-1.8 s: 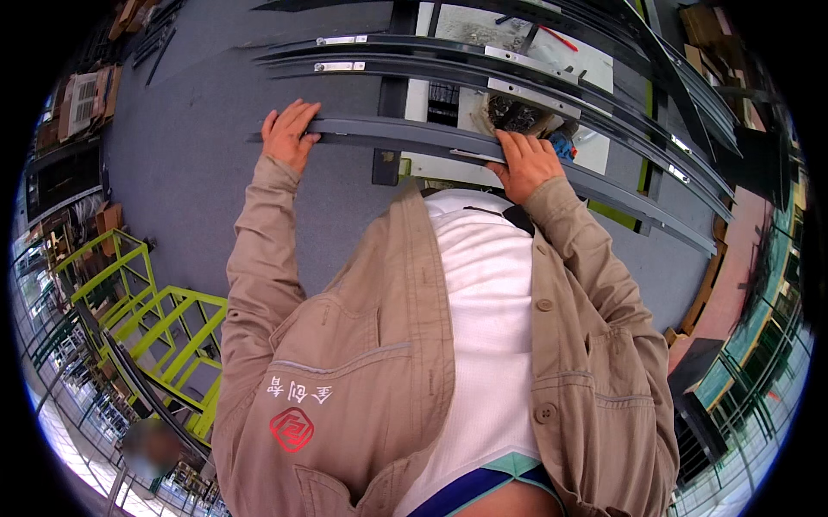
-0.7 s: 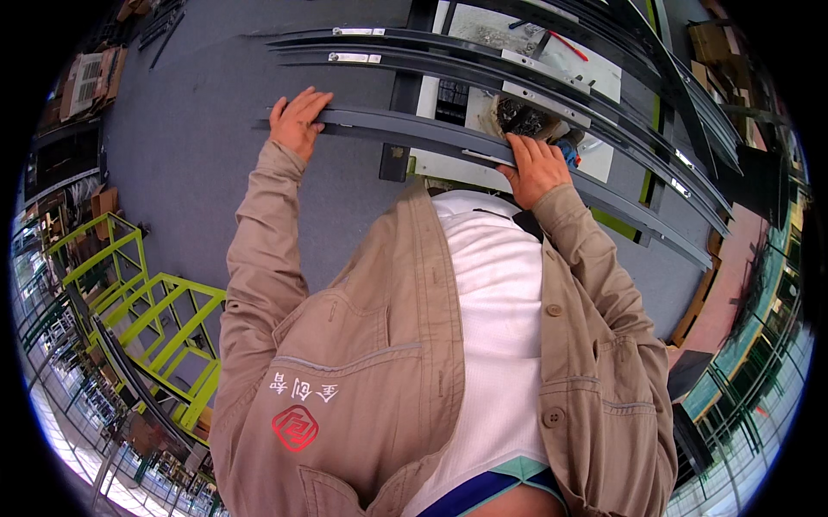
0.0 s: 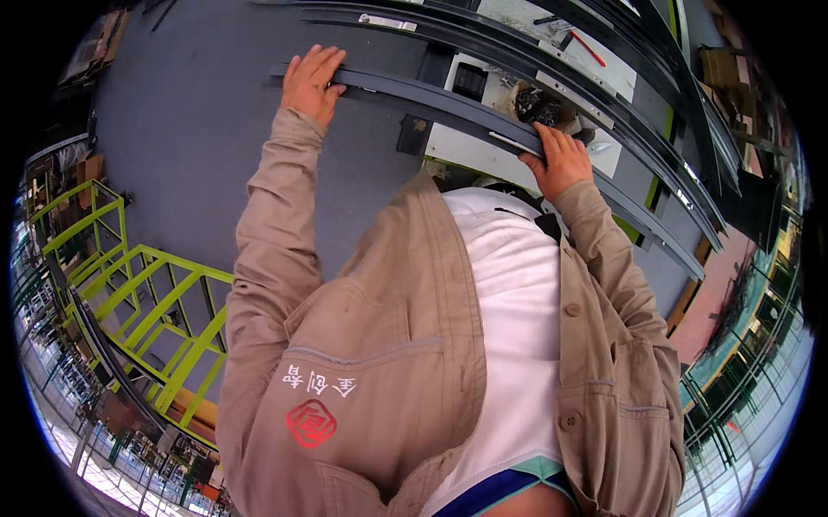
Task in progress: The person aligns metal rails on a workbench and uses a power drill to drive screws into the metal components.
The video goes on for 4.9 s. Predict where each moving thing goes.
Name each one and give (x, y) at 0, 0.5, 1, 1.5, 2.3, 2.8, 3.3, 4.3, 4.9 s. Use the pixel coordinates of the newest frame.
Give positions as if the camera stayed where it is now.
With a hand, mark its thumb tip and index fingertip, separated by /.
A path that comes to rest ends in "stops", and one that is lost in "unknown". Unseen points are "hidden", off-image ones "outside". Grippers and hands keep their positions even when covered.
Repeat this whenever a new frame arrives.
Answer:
dark gray metal rail with silver plates: (520, 134) (518, 130) (517, 129) (518, 131) (506, 144) (496, 119) (516, 121) (530, 137) (531, 137)
left hand: (337, 82)/(341, 50) (331, 80)/(316, 77) (327, 80)/(318, 78) (436, 111)/(433, 83) (487, 142)/(494, 105) (485, 115)/(467, 116) (495, 119)/(478, 101) (497, 129)/(515, 118) (500, 131)/(519, 121)
right hand: (524, 157)/(538, 123) (521, 149)/(537, 117) (518, 146)/(536, 117) (518, 149)/(533, 122) (513, 156)/(523, 143) (507, 124)/(507, 132) (532, 127)/(534, 115) (565, 152)/(563, 134) (566, 155)/(566, 137)

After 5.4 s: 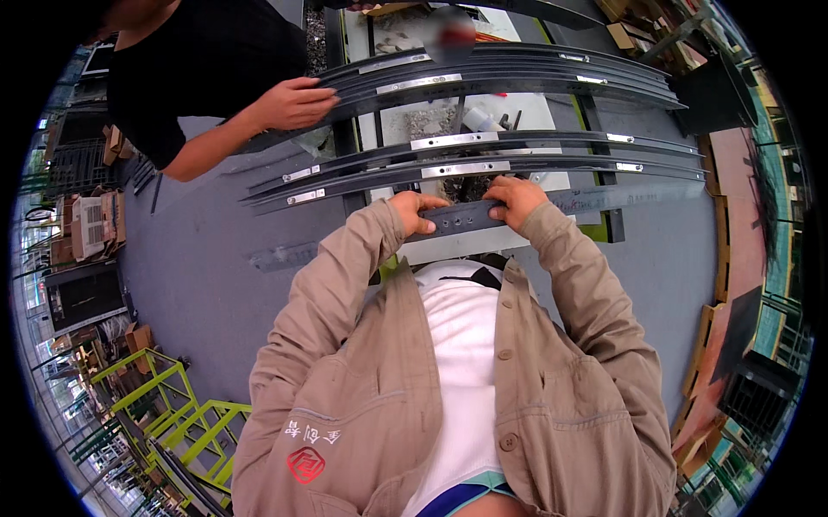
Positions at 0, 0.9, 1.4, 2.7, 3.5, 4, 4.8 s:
left hand: (432, 231)/(447, 210) (431, 229)/(446, 208) (432, 228)/(448, 208) (429, 227)/(447, 206) (427, 222)/(446, 202) (425, 231)/(452, 216) (452, 275)/(467, 252)
right hand: (492, 216)/(486, 201) (494, 212)/(491, 198) (492, 214)/(485, 198) (490, 216)/(479, 199) (490, 212)/(481, 196) (499, 225)/(486, 214) (529, 277)/(522, 267)

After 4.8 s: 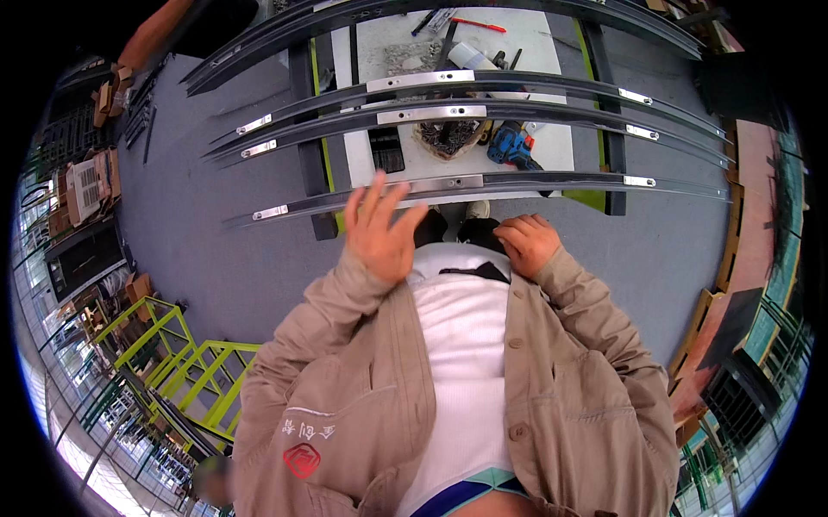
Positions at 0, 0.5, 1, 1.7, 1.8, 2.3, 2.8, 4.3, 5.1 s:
dark gray metal rail with silver plates: (442, 185) (442, 185) (442, 185) (442, 185) (442, 185) (442, 185) (442, 185) (457, 200) (454, 202)
blue cordless power drill: (511, 146) (508, 158) (515, 176) (561, 291) (563, 294) (534, 309) (488, 296) (455, 194) (436, 162)
small metal screw: hidden hidden hidden (454, 234) (453, 237) (459, 206) (454, 193) (472, 198) (471, 201)
left hand: (411, 236)/(428, 212) (467, 142)/(468, 129) (466, 122)/(465, 110) (453, 218)/(464, 221) (454, 227)/(465, 231) (434, 200)/(449, 201) (423, 170)/(437, 180) (439, 199)/(422, 195) (438, 204)/(423, 200)
right hand: (508, 240)/(500, 229) (518, 178)/(523, 147) (520, 205)/(529, 166) (557, 318)/(553, 272) (560, 322)/(557, 276) (535, 325)/(539, 277) (501, 320)/(511, 266) (500, 278)/(511, 222) (489, 280)/(502, 221)

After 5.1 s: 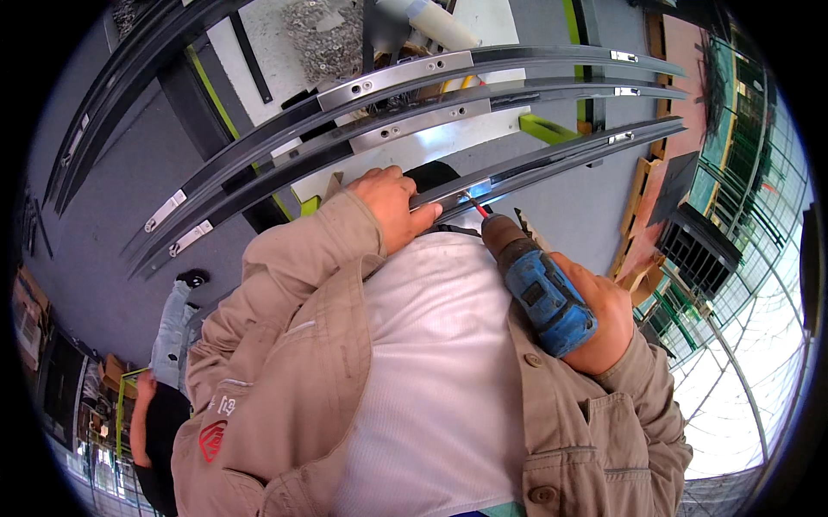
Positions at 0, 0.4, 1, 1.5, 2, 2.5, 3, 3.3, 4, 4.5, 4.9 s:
dark gray metal rail with silver plates: (446, 198) (445, 198) (444, 200) (444, 201) (437, 195) (433, 209) (433, 209) (433, 209) (433, 209) (429, 214) (434, 207)
blue cordless power drill: (540, 287) (537, 286) (535, 277) (538, 277) (531, 276) (525, 347) (507, 347) (508, 346) (513, 280) stops
small metal screw: hidden hidden hidden hidden hidden (377, 255) (386, 271) (393, 270) (410, 231) (402, 239) (410, 233)
left hand: (434, 210)/(405, 200) (433, 211)/(406, 200) (437, 212)/(404, 203) (436, 212)/(405, 199) (435, 208)/(402, 189) (371, 262)/(385, 241) (371, 271)/(379, 260) (375, 266)/(392, 261) (417, 228)/(428, 229) (384, 240)/(376, 218) (390, 242)/(384, 209)
right hand: (542, 312)/(546, 258) (542, 309)/(547, 254) (538, 302)/(542, 247) (541, 295)/(540, 247) (542, 293)/(540, 250) (532, 361)/(536, 319) (523, 359)/(511, 321) (520, 359)/(511, 321) (531, 314)/(517, 260) (523, 303)/(507, 256) (523, 304)/(509, 256)

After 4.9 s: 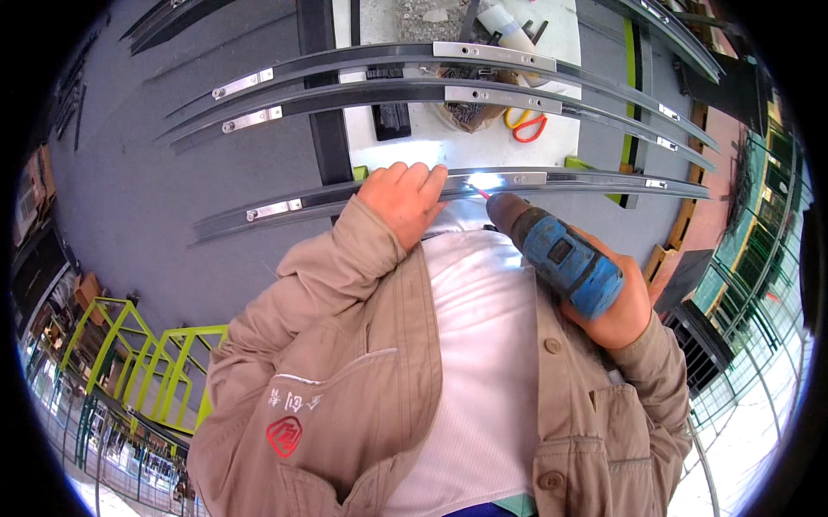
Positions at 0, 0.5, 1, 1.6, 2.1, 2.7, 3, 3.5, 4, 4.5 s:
dark gray metal rail with silver plates: (492, 181) (492, 182) (492, 182) (491, 183) (491, 185) (493, 185) (493, 185) (493, 186) (493, 181) (461, 161)
blue cordless power drill: (559, 255) (560, 249) (567, 236) (562, 243) (559, 242) (557, 245) (550, 247) (539, 240) (608, 291) (575, 287)
left hand: (437, 208)/(445, 169) (445, 193)/(432, 170) (448, 189)/(412, 180) (446, 193)/(411, 184) (447, 195)/(413, 184) (448, 197)/(414, 186) (449, 197)/(416, 186) (450, 198)/(417, 188) (447, 210)/(439, 173) (417, 160)/(408, 146)
right hand: (563, 284)/(560, 231) (566, 283)/(560, 224) (576, 281)/(566, 216) (566, 270)/(558, 221) (570, 276)/(558, 219) (562, 284)/(554, 222) (558, 281)/(552, 220) (552, 274)/(548, 212) (600, 320)/(599, 272) (566, 307)/(567, 292)

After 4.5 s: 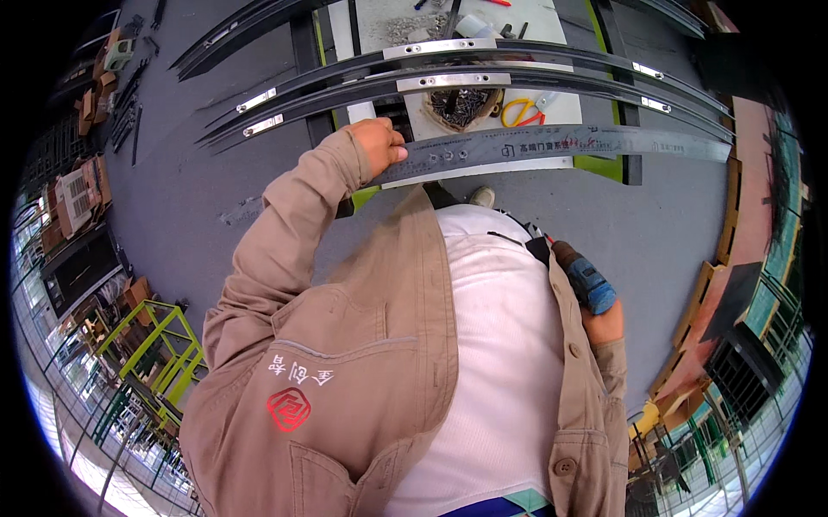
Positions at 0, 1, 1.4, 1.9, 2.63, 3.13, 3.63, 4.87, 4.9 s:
dark gray metal rail with silver plates: (446, 154) (453, 153) (440, 76) (415, 2) outside stops
dark gray metal rail with silver plates: (453, 81) (453, 81) (453, 81) (453, 81) (455, 83) (461, 113) (460, 127) (472, 154) (473, 153)
blue cordless power drill: (585, 278) (537, 141) stops
left hand: (402, 153)/(397, 145) (414, 182)/(402, 170) (383, 118)/(369, 108) (366, 23)/(356, 21) (385, 105)/(377, 83) (374, 140)/(362, 124) (406, 123)/(406, 125) (449, 175)/(441, 147) (449, 175)/(441, 146)
right hand: (580, 303)/(579, 287) (548, 157)/(554, 146) (656, 134)/(633, 110) (569, 10)/(561, 10) (528, 103)/(519, 66) (537, 124)/(524, 94) (524, 140)/(518, 100) (508, 166)/(498, 121) (508, 165)/(498, 120)

